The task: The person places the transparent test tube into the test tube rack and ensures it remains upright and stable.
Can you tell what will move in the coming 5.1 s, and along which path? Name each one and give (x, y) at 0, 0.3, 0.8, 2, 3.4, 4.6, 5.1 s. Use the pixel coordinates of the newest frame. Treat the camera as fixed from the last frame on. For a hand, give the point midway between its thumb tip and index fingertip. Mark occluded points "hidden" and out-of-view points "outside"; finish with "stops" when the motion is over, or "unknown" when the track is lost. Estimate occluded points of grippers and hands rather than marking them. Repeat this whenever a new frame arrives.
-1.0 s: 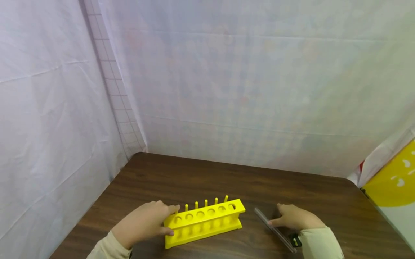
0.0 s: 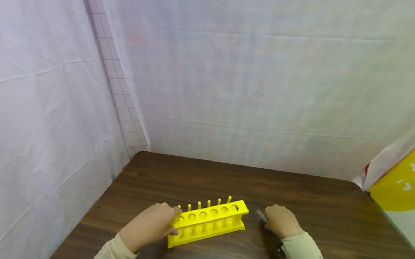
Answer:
transparent test tube: (268, 222) (267, 220) (285, 211) (288, 197) (272, 191) (255, 188) (250, 189)
right hand: (271, 220) (273, 217) (281, 204) (290, 189) (279, 180) (261, 179) (256, 180)

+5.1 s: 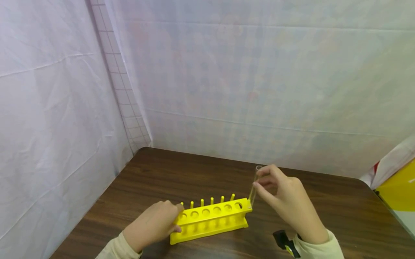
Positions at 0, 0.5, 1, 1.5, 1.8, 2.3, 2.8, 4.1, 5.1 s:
transparent test tube: (254, 189) (250, 188) (248, 188) (246, 189) (245, 189) (243, 191) (241, 194) (241, 199) (240, 203)
right hand: (260, 179) (255, 181) (253, 182) (252, 182) (251, 182) (248, 183) (247, 185) (248, 192) (246, 196)

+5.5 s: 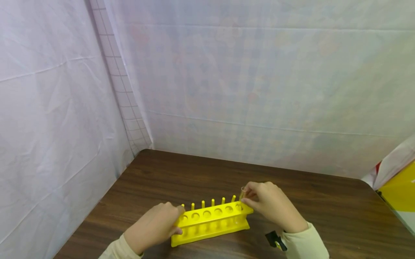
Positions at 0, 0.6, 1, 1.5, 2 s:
right hand: (247, 198) (248, 199) (250, 199) (252, 199) (261, 202)

